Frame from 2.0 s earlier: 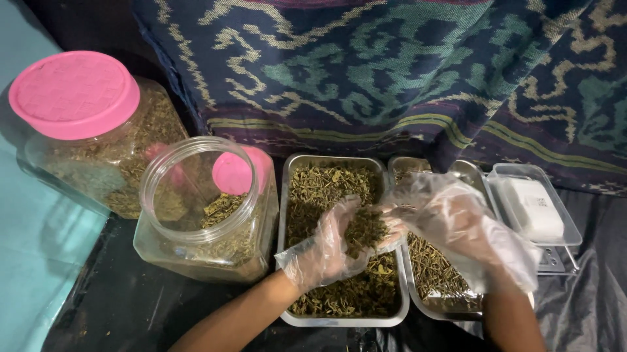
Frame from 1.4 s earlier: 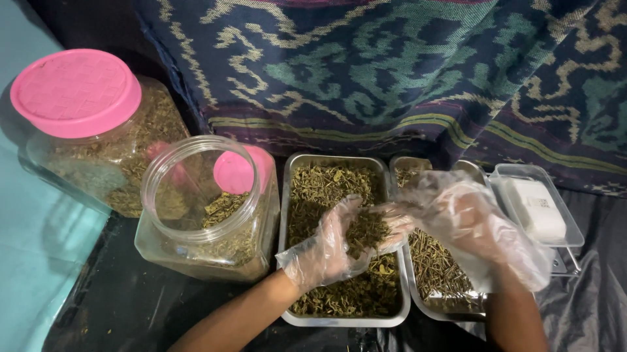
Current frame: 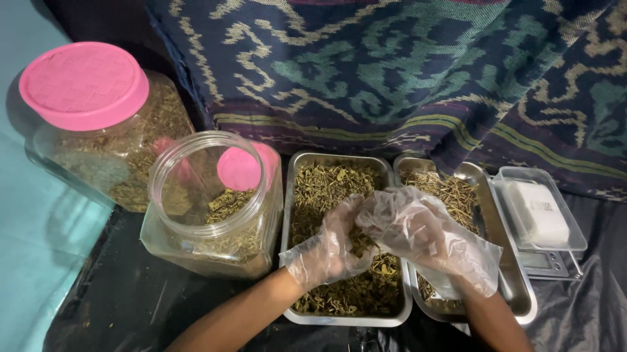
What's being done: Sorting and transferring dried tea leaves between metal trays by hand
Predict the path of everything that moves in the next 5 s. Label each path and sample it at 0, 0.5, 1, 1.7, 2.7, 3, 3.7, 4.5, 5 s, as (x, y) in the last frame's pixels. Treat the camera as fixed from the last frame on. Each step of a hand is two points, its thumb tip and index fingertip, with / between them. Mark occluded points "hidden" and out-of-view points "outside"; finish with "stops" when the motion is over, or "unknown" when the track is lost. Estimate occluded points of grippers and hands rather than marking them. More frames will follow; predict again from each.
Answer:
handful of dried tea leaves: (360, 238) (363, 233) (368, 225) stops
left hand: (366, 191)/(369, 210) (375, 246)/(355, 200) (358, 190)/(404, 200) (372, 239)/(348, 188) (350, 205)/(359, 200) (347, 199)/(366, 206) (356, 192)/(406, 204) (356, 192)/(404, 201) (374, 247)/(345, 193)
right hand: (402, 216)/(371, 221) (389, 218)/(377, 210) (496, 200)/(450, 187) (425, 215)/(405, 215) (471, 219)/(444, 228) (471, 225)/(441, 224) (487, 203)/(462, 193) (517, 204)/(489, 187) (430, 206)/(418, 196)

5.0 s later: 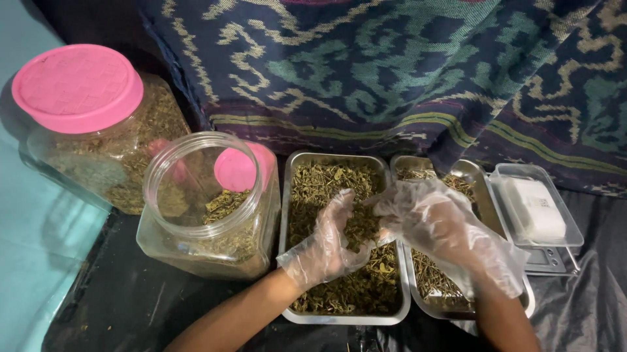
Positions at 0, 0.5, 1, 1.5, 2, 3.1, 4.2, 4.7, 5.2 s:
left hand: (371, 245)/(341, 192) (369, 246)/(345, 192) (368, 238)/(348, 193) (351, 189)/(374, 204) (358, 203)/(397, 202) (352, 188)/(396, 198) (350, 182)/(380, 193) (360, 205)/(390, 195) (356, 203)/(378, 196)
right hand: (426, 203)/(414, 194) (432, 204)/(412, 205) (443, 195)/(408, 203) (469, 188)/(428, 190) (493, 183)/(457, 188) (518, 190)/(466, 190) (467, 194)/(421, 190) (452, 208)/(438, 193) (409, 206)/(380, 222)

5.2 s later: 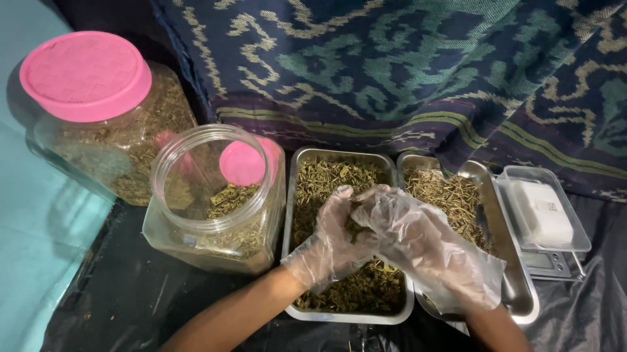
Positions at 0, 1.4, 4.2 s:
left hand: (360, 202)/(383, 195) (349, 186)/(386, 187) (376, 228)/(353, 187)
right hand: (413, 206)/(383, 222) (418, 204)/(374, 215) (416, 217)/(398, 209)

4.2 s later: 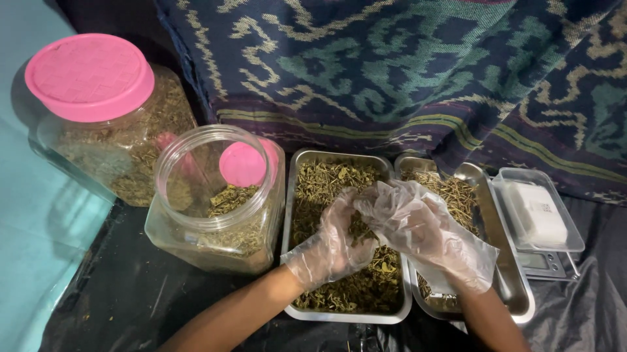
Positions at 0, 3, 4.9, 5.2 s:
left hand: (373, 229)/(351, 188) (377, 232)/(370, 196) (356, 201)/(372, 209) (364, 223)/(379, 202)
right hand: (413, 220)/(395, 212) (421, 204)/(395, 207) (426, 198)/(395, 198) (421, 195)/(390, 200)

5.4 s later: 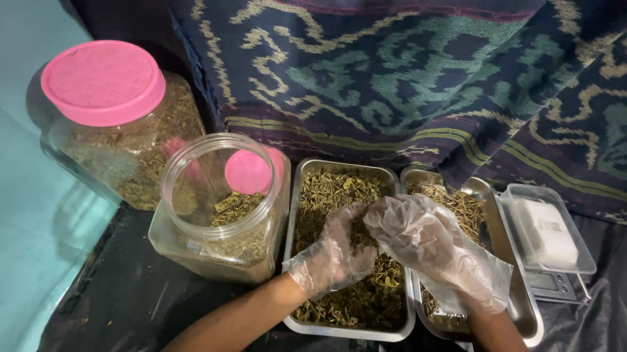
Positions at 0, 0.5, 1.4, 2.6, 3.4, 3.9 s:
left hand: (367, 226)/(370, 225) (370, 242)/(359, 205) (372, 246)/(352, 203) (378, 226)/(376, 214) (360, 207)/(365, 218) (368, 212)/(368, 215)
right hand: (429, 213)/(399, 210) (441, 205)/(396, 219) (518, 204)/(488, 200) (366, 264)/(380, 243) (385, 259)/(395, 228) (384, 250)/(385, 218)

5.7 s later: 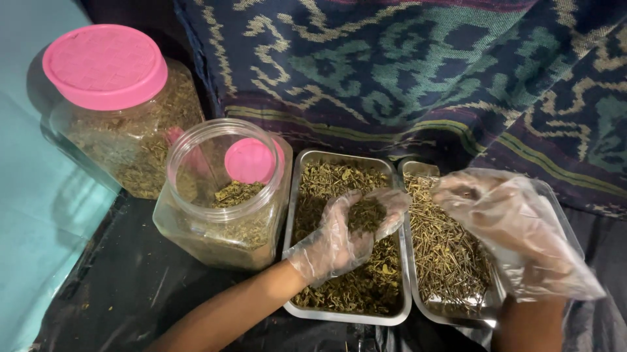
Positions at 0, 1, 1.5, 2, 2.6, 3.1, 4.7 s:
handful of dried tea leaves: (366, 215) (360, 216) (352, 212) (351, 213) (353, 213) (365, 214) (362, 219)
left hand: (360, 198)/(377, 208) (365, 223)/(362, 196) (356, 189)/(386, 190) (359, 182)/(381, 192) (378, 226)/(366, 202) (361, 191)/(390, 193) (352, 190)/(376, 200)
right hand: (457, 193)/(446, 185) (392, 209)/(391, 222) (395, 205)/(375, 213) (372, 218)/(374, 217) (368, 220)/(377, 217) (427, 196)/(417, 186) (419, 211)/(405, 196)

